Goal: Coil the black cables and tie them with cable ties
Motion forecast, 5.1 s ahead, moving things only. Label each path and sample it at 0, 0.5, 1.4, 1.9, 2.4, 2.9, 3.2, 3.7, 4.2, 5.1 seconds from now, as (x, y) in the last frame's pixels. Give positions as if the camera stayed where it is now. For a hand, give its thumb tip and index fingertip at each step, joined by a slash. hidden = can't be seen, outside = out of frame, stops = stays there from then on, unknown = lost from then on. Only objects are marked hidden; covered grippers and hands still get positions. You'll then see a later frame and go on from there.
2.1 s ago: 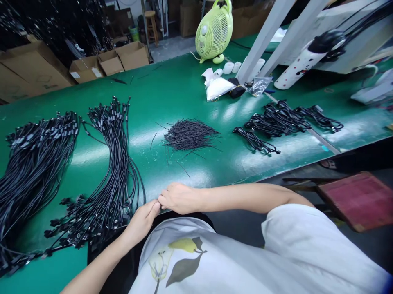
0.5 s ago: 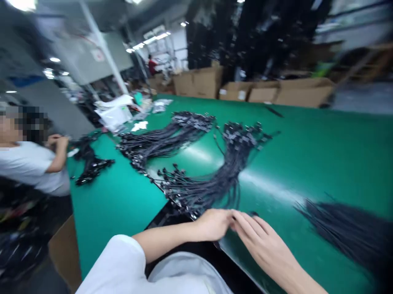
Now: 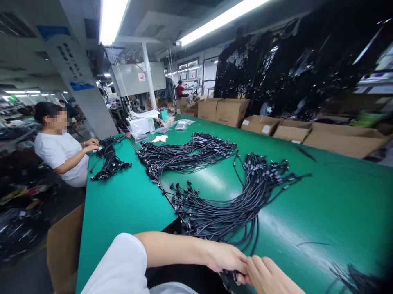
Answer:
black cable: (236, 276) (262, 251) (269, 263) (267, 270) outside outside hidden hidden hidden hidden
black cable: hidden hidden hidden hidden hidden hidden hidden (235, 186) (227, 195) (240, 130)
left hand: (252, 279)/(249, 279) (268, 246)/(283, 258) (279, 281)/(280, 280) (274, 274)/(278, 277) outside outside (223, 207)/(224, 203) (216, 184)/(217, 184) (187, 208)/(191, 201) (157, 160)/(156, 168)

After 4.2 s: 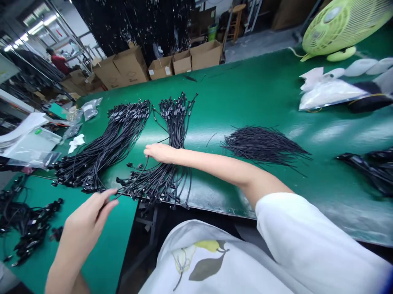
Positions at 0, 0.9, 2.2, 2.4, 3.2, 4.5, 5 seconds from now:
black cable: (147, 159) (95, 98) (169, 173) (175, 171) (191, 195) (201, 185) (203, 181)
left hand: (113, 207)/(116, 195) (59, 187)/(66, 195) (165, 181)/(169, 188) (169, 176)/(172, 187) (190, 189)/(199, 202) (201, 193)/(197, 201) (203, 185)/(203, 193)
right hand: (146, 153)/(146, 156) (114, 92)/(114, 95) (169, 175)/(173, 172) (179, 161)/(182, 171) (183, 163)/(182, 171) (253, 153)/(246, 151) (293, 141)/(293, 142)

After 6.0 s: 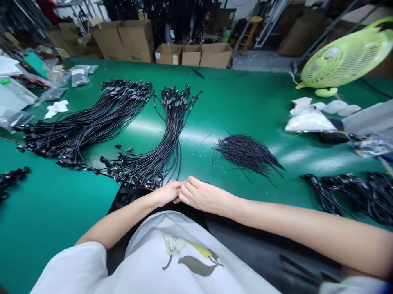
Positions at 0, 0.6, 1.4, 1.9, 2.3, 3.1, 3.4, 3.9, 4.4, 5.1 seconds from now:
black cable: (178, 194) (186, 179) (177, 178) (189, 168) (189, 171) outside hidden hidden hidden hidden
black cable: hidden hidden hidden hidden hidden (179, 159) (179, 159) (160, 169) (141, 145) (146, 88)
black twist tie: hidden hidden (178, 178) (189, 172) (190, 173) hidden hidden hidden hidden hidden
left hand: (189, 190)/(184, 194) (186, 190)/(192, 181) (162, 157)/(177, 179) (189, 175)/(190, 173) (195, 172)/(188, 171) (159, 172)/(167, 164) (142, 161)/(146, 155) (146, 202)/(152, 182) (107, 192)/(112, 197) (61, 175)/(67, 177)
right hand: (187, 196)/(182, 192) (189, 182)/(188, 185) (185, 176)/(183, 182) (190, 173)/(191, 183) (193, 183)/(193, 177) (387, 190)/(390, 205) (299, 166)/(295, 162) (165, 168)/(161, 165) (156, 109)/(158, 115) (187, 113)/(186, 116)

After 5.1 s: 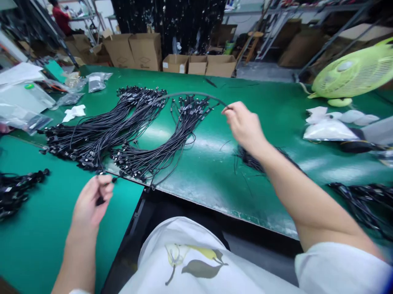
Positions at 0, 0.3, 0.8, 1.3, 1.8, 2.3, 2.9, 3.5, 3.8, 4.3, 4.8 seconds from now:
black cable: (193, 94) (183, 179) (178, 158) (189, 154) (217, 180) (208, 183) (238, 201) (242, 202) (230, 200) (229, 191) (231, 189)
left hand: (102, 177)/(106, 179) (176, 183)/(182, 183) (153, 158)/(159, 148) (145, 154)/(153, 147) (198, 179)/(195, 187) (205, 194)/(204, 194) (219, 196)/(219, 203) (229, 202)/(226, 211) (216, 198)/(210, 204) (213, 197)/(209, 201) (221, 192)/(218, 195)
right hand: (222, 119)/(219, 122) (197, 186)/(200, 188) (212, 184)/(212, 187) (228, 181)/(231, 185) (207, 173)/(204, 169) (212, 168)/(200, 175) (227, 165)/(218, 175) (236, 174)/(228, 184) (220, 201)/(216, 194) (279, 163)/(275, 167) (320, 161)/(318, 162)

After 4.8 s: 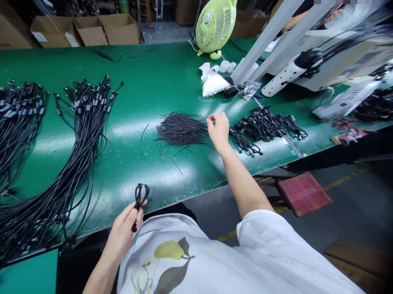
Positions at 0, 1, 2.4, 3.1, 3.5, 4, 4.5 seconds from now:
black cable: (139, 203) (136, 191) (115, 184) (113, 208) (126, 191) (198, 159) (256, 130)
black twist tie: (206, 119) (133, 201) (116, 191) (113, 210) (126, 192) hidden hidden
left hand: (139, 205)/(144, 203) (133, 202)/(141, 196) (114, 197)/(122, 183) (88, 218)/(117, 223) (125, 206)/(131, 185) (130, 205)/(125, 186) (88, 225)/(89, 216)
right hand: (208, 120)/(207, 121) (140, 203)/(141, 205) (118, 200)/(125, 201) (115, 210)/(125, 213) (128, 193)/(132, 200) (195, 162)/(194, 170) (244, 126)/(260, 133)

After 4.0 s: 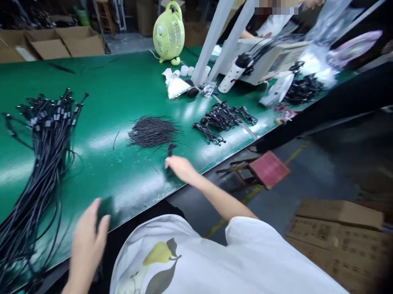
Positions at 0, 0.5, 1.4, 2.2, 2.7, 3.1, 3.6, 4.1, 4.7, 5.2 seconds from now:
black cable: (170, 157) (212, 122) hidden hidden hidden hidden hidden hidden hidden hidden
black cable: hidden hidden outside (32, 261) (55, 260) (39, 220) (70, 237) (80, 236) (98, 240) (108, 232)
left hand: (108, 216)/(101, 197) (62, 250)/(63, 240) outside outside (1, 271)/(31, 255) outside (66, 261)/(85, 262) (100, 233)/(108, 234) (92, 241)/(121, 235) (108, 230)/(119, 240)
right hand: (167, 160)/(169, 168) (202, 121)/(216, 125) outside (39, 241)/(62, 220) (89, 253)/(103, 243) (110, 178)/(115, 175) (65, 248)/(79, 229) (63, 224)/(70, 223) (65, 228)/(80, 223) (86, 219)/(99, 220)

